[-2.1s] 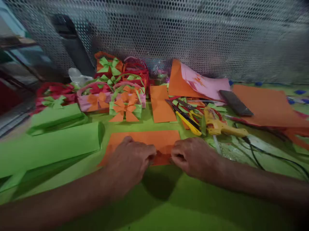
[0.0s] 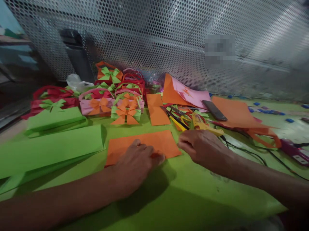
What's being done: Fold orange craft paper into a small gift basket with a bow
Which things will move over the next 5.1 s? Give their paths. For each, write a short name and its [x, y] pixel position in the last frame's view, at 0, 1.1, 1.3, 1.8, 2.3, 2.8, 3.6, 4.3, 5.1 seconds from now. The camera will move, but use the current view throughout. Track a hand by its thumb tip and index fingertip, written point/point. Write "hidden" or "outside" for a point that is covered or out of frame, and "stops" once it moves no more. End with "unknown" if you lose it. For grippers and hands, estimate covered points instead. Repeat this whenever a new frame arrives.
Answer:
folded orange paper sheet: [142, 146] [142, 146] [142, 145] [142, 146] [142, 145] [153, 148] [156, 149] [155, 149] [153, 151]
left hand: [150, 162]/[162, 159] [142, 163]/[152, 164] [143, 161]/[153, 164] [144, 163]/[152, 164] [145, 164]/[151, 166] [153, 168]/[163, 167] [133, 165]/[129, 170] [127, 164]/[121, 171] [126, 163]/[122, 170]
right hand: [181, 144]/[189, 150] [165, 160]/[176, 154] [172, 157]/[182, 154] [183, 154]/[192, 154] [187, 155]/[195, 160] [172, 154]/[170, 156] [169, 157]/[168, 160] [166, 159]/[168, 163] [164, 158]/[167, 163]

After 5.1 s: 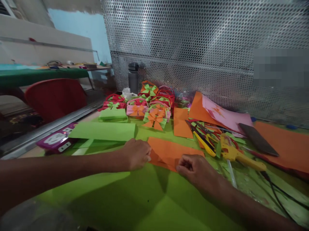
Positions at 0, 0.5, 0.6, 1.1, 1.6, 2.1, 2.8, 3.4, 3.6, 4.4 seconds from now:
left hand: [147, 157]/[143, 161] [147, 157]/[143, 159] [147, 157]/[145, 157] [146, 157]/[148, 156] [147, 150]/[147, 155] [169, 191]/[173, 175] [185, 223]/[180, 170] [184, 219]/[182, 174] [183, 221]/[181, 173] [152, 155]/[147, 160]
right hand: [180, 166]/[182, 173] [176, 165]/[181, 171] [176, 165]/[180, 171] [176, 167]/[182, 172] [176, 167]/[182, 173] [176, 167]/[181, 172] [191, 150]/[193, 153] [193, 173]/[192, 175] [189, 172]/[192, 174] [186, 170]/[194, 175]

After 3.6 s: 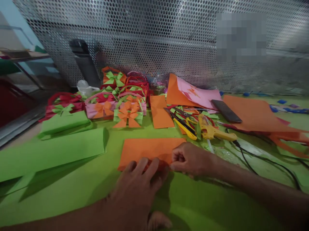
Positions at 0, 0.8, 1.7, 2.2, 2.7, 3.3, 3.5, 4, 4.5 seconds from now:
folded orange paper sheet: [154, 153] [157, 155] [157, 154] [157, 155] [159, 153] [161, 154] [159, 154] [158, 155] [157, 156]
left hand: [176, 230]/[167, 171] [130, 165]/[125, 173] [126, 167]/[116, 174] [125, 172]/[129, 171] [164, 171]/[139, 181] [163, 170]/[139, 177] [157, 169]/[132, 175] [137, 170]/[116, 180] [123, 171]/[105, 173]

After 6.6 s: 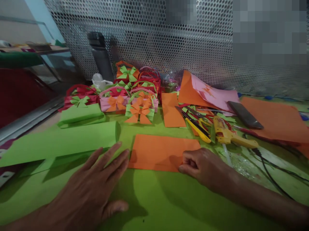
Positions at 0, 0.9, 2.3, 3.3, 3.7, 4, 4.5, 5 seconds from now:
folded orange paper sheet: [165, 153] [153, 146] [153, 147] [151, 146] stops
left hand: [127, 212]/[132, 161] [158, 207]/[167, 161] [157, 202]/[162, 159] [160, 206]/[164, 157] [158, 204]/[163, 158] [158, 203]/[164, 159] [158, 204]/[165, 158] [160, 205]/[164, 157]
right hand: [182, 166]/[190, 171] [181, 147]/[184, 152] [199, 155]/[209, 163] [165, 159]/[176, 165] [178, 161]/[190, 165] [190, 157]/[202, 165] [192, 147]/[194, 153] [172, 153]/[179, 157]

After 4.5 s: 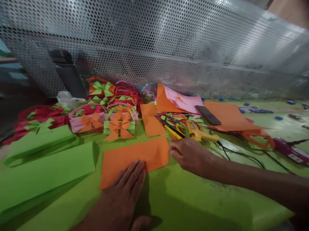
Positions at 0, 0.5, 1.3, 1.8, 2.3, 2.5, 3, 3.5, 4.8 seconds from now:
folded orange paper sheet: [137, 160] [136, 160] [139, 159] [153, 160] [157, 160] [158, 159] [155, 162] [158, 160] [141, 162]
left hand: [149, 222]/[149, 170] [151, 222]/[148, 169] [147, 218]/[147, 171] [151, 224]/[158, 177] [155, 175]/[144, 187] [153, 174]/[141, 185] [119, 170]/[96, 189] [156, 178]/[140, 194] [152, 207]/[146, 171]
right hand: [173, 152]/[175, 158] [156, 163]/[162, 165] [182, 160]/[191, 165] [169, 193]/[167, 184] [166, 210]/[171, 187] [165, 210]/[171, 188] [165, 202]/[168, 189] [166, 204]/[174, 190] [158, 175]/[161, 172]

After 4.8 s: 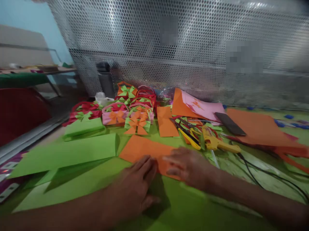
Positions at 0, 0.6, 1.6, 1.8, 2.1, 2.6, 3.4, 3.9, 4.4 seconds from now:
folded orange paper sheet: [153, 156] [150, 155] [146, 155] [146, 155] [145, 154] [149, 152] stops
left hand: [158, 199]/[156, 166] [152, 181]/[151, 170] [153, 201]/[151, 191] [154, 199]/[151, 192] [150, 191]/[150, 190] [156, 209]/[154, 185] [147, 194]/[157, 179] [148, 193]/[155, 182] [148, 192]/[153, 187]
right hand: [166, 171]/[169, 169] [190, 188]/[178, 177] [161, 175]/[166, 184] [161, 172]/[167, 180] [161, 168]/[168, 177] [162, 165]/[167, 173] [163, 164]/[167, 172] stops

